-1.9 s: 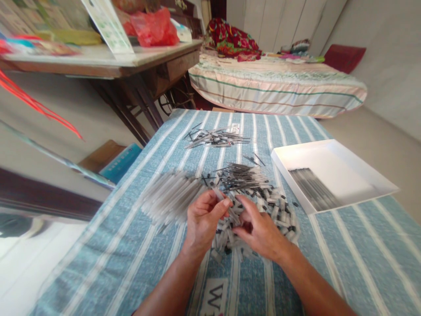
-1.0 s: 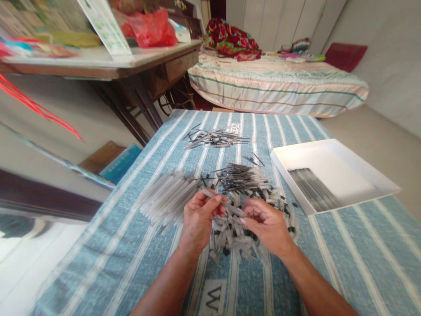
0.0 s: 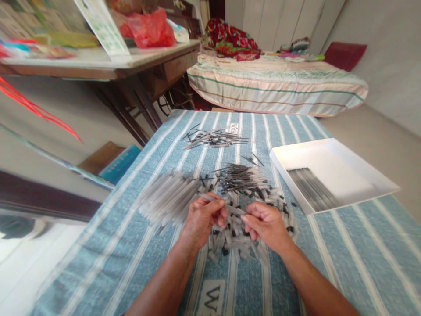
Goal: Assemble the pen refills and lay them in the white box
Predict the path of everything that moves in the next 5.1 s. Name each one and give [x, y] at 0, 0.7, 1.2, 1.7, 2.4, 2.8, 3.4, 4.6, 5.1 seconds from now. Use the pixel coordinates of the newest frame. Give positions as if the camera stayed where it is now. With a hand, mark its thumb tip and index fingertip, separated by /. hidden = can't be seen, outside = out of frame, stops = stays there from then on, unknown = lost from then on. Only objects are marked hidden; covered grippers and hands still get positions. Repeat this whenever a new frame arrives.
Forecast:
translucent grey pen: [224, 206] [227, 206] [233, 199] [310, 185] [308, 186] hidden hidden hidden hidden
left hand: [225, 201]/[222, 203] [225, 201]/[223, 204] [233, 201]/[231, 198] [237, 206]/[236, 200] [235, 207]/[233, 202] [226, 201]/[225, 198] [213, 199]/[215, 195] [204, 203]/[208, 197] [208, 203]/[214, 197]
right hand: [243, 217]/[247, 221] [242, 217]/[246, 221] [251, 208]/[249, 213] [314, 189]/[312, 194] [309, 193]/[305, 194] [309, 194]/[309, 195] [251, 197]/[248, 199] [252, 193]/[247, 194] [265, 192]/[258, 193]

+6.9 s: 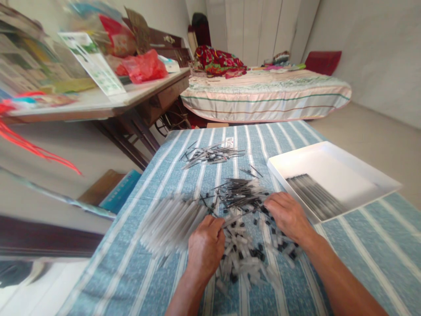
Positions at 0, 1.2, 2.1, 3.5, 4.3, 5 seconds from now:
translucent grey pen: hidden [217, 215] [206, 210] [211, 213] [219, 222] [231, 233]
thin black pen refill: hidden hidden [243, 222] [248, 207] [242, 214] [241, 226]
left hand: [221, 231]/[228, 227] [221, 226]/[220, 222] [208, 218]/[206, 199] [214, 220]/[212, 205] [225, 225]/[229, 213] [237, 235]/[244, 234]
right hand: [271, 206]/[265, 210] [254, 206]/[248, 206] [241, 225]/[242, 231] [255, 208]/[251, 207] [244, 219]/[247, 218] [246, 225]/[243, 226]

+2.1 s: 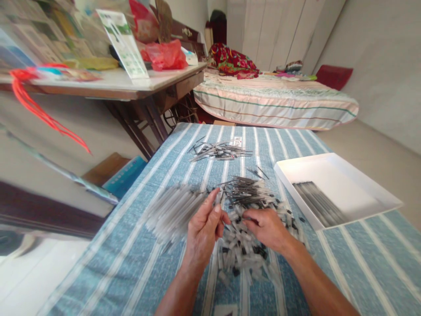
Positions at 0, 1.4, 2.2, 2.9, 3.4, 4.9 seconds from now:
translucent grey pen: [218, 201] [222, 204] [229, 214] [239, 226] [240, 228] [242, 229]
thin black pen refill: [249, 219] [253, 205] [249, 210] [250, 220] hidden hidden
left hand: [220, 208]/[217, 191] [224, 211]/[222, 198] [234, 217]/[238, 207] [245, 229]/[251, 228] [247, 232]/[251, 234] [251, 238]/[252, 242]
right hand: [246, 220]/[246, 227] [260, 207]/[256, 205] [251, 215]/[254, 214] [255, 220]/[251, 220] [254, 224]/[251, 224] [253, 231]/[252, 235]

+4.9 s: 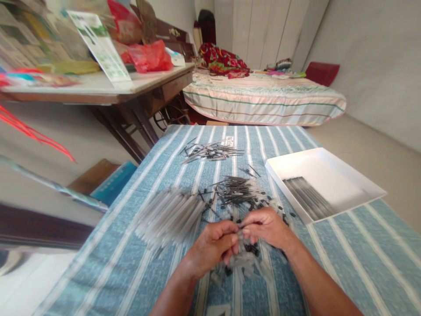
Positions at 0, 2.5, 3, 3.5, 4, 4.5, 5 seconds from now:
translucent grey pen: [232, 230] hidden hidden hidden hidden hidden [212, 204]
left hand: [240, 238]/[242, 242] [234, 232]/[234, 231] [238, 228]/[242, 225] unknown
right hand: [242, 231]/[242, 235] [242, 220]/[249, 228] [243, 212]/[250, 224] [243, 211]/[252, 224] [243, 210]/[252, 223] [261, 195]/[263, 206] [270, 193]/[268, 194]

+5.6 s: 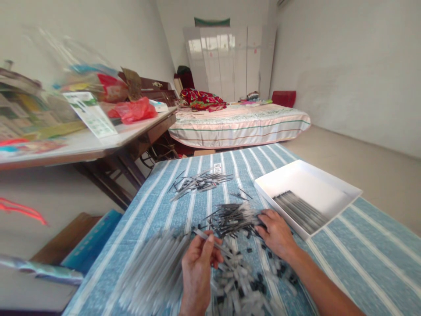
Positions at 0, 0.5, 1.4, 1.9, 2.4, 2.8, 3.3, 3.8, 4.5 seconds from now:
right hand: [258, 226]/[257, 221] [260, 227]/[259, 225] [260, 228]/[261, 230] [257, 237]/[254, 241] [266, 247]/[260, 251] [265, 254]/[257, 254] [252, 253]/[252, 257] [259, 252]/[257, 256] [246, 258]/[246, 260]

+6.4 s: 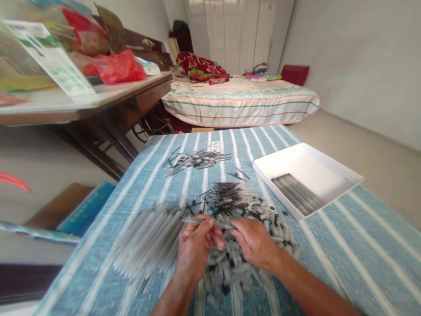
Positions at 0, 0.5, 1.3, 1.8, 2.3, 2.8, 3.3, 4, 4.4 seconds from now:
translucent grey pen: [209, 224] [219, 224] [297, 191] [296, 193] hidden hidden hidden hidden hidden
thin black pen refill: hidden hidden hidden hidden hidden hidden hidden [240, 214] [244, 223]
left hand: [216, 220]/[212, 223] [226, 225]/[226, 232] [219, 221]/[219, 225] [215, 221]/[215, 222] [211, 228]/[215, 230] [202, 229]/[208, 223] [190, 225]/[196, 221] [189, 245]/[191, 250] [202, 238]/[204, 243]
right hand: [236, 233]/[232, 234] [239, 226]/[242, 231] [300, 195]/[300, 202] [302, 197]/[302, 201] [249, 220]/[248, 227] [240, 215]/[235, 213] [243, 215]/[239, 216] [245, 222]/[237, 210] [245, 220]/[238, 218]

